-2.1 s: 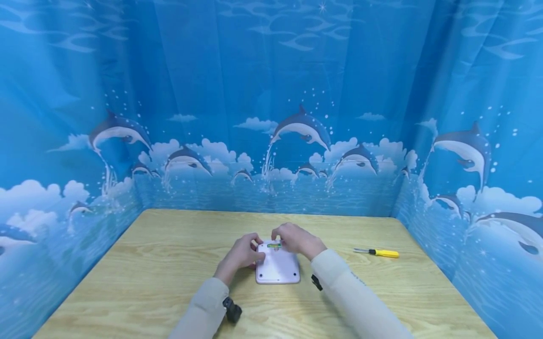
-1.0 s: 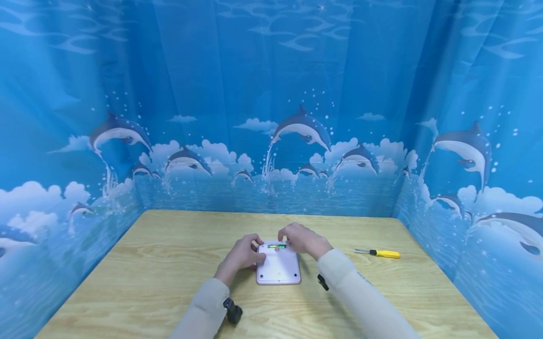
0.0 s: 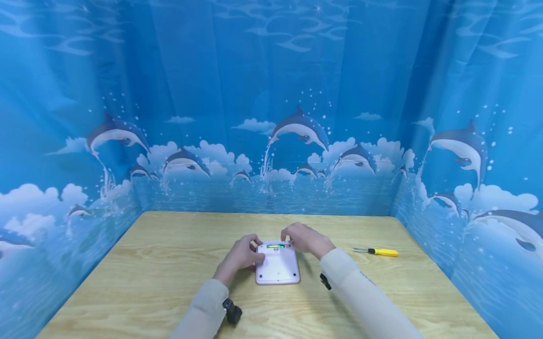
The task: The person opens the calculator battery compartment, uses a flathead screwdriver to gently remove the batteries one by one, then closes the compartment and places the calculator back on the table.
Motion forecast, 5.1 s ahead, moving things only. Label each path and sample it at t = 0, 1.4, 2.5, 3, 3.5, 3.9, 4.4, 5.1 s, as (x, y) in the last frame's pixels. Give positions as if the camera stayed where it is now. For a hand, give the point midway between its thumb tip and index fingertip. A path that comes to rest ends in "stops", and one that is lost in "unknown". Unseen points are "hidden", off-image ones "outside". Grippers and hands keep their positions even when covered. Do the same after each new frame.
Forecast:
small white battery cover: (288, 240) (297, 240) (306, 239) (310, 239) (313, 239) (315, 239) (316, 239) (323, 240)
right hand: (285, 244) (296, 243) (303, 242) (306, 241) (310, 241) (312, 241) (314, 241) (319, 242)

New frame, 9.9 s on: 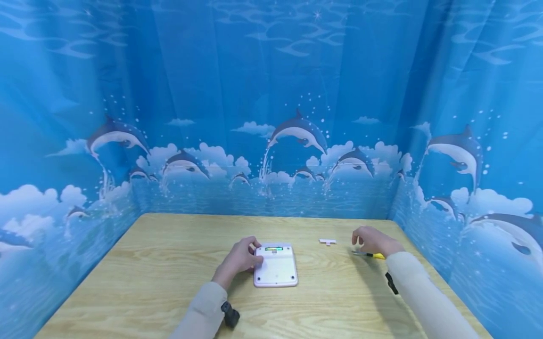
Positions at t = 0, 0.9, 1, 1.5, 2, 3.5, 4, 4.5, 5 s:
yellow-handled screwdriver: (375, 255) (374, 254) (374, 254) (373, 255) (373, 256) (349, 245) (340, 241) (331, 237) (321, 236)
right hand: (357, 250) (374, 256) (374, 257) (373, 257) (373, 257) (347, 248) (337, 245) (327, 242) (316, 241)

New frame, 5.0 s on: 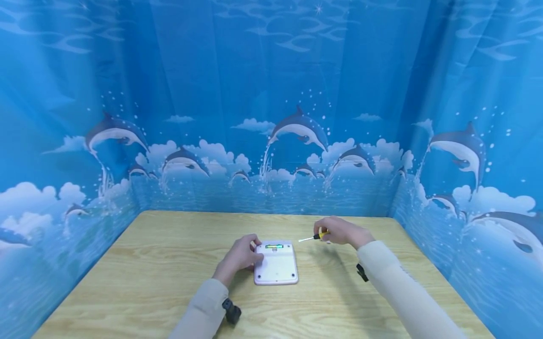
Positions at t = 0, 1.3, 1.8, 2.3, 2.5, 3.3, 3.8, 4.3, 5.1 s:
yellow-handled screwdriver: (322, 234) (308, 233) (304, 234) (301, 234) (301, 234) (297, 233) (293, 234) (291, 235) (288, 237)
right hand: (317, 239) (304, 237) (300, 236) (298, 237) (299, 238) (297, 236) (294, 234) (290, 231) (287, 232)

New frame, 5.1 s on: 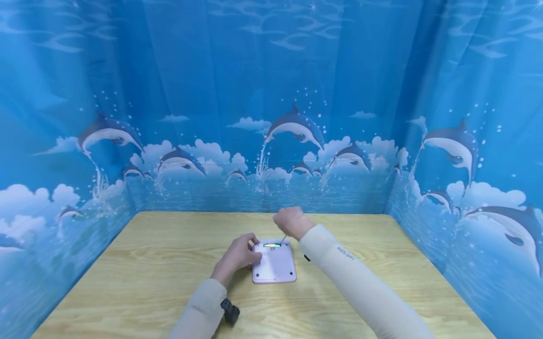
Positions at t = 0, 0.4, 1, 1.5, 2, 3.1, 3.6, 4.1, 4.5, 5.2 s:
yellow-handled screwdriver: (286, 235) (288, 233) (293, 233) (293, 233) (293, 233) (295, 235) stops
right hand: (285, 230) (287, 230) (293, 233) (292, 234) (293, 234) (294, 235) stops

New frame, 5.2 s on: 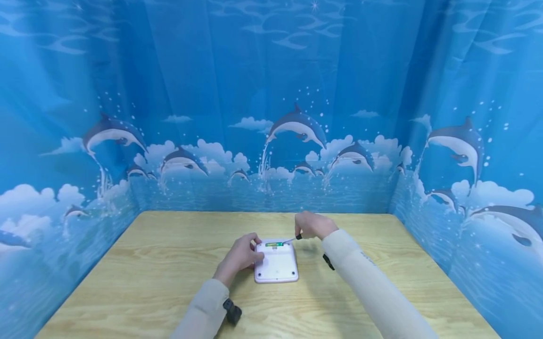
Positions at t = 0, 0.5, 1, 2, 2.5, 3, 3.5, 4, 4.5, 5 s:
right hand: (299, 238) (299, 238) (300, 239) (297, 235) (292, 231) (291, 228) (288, 228) (290, 230) (292, 232) (295, 234)

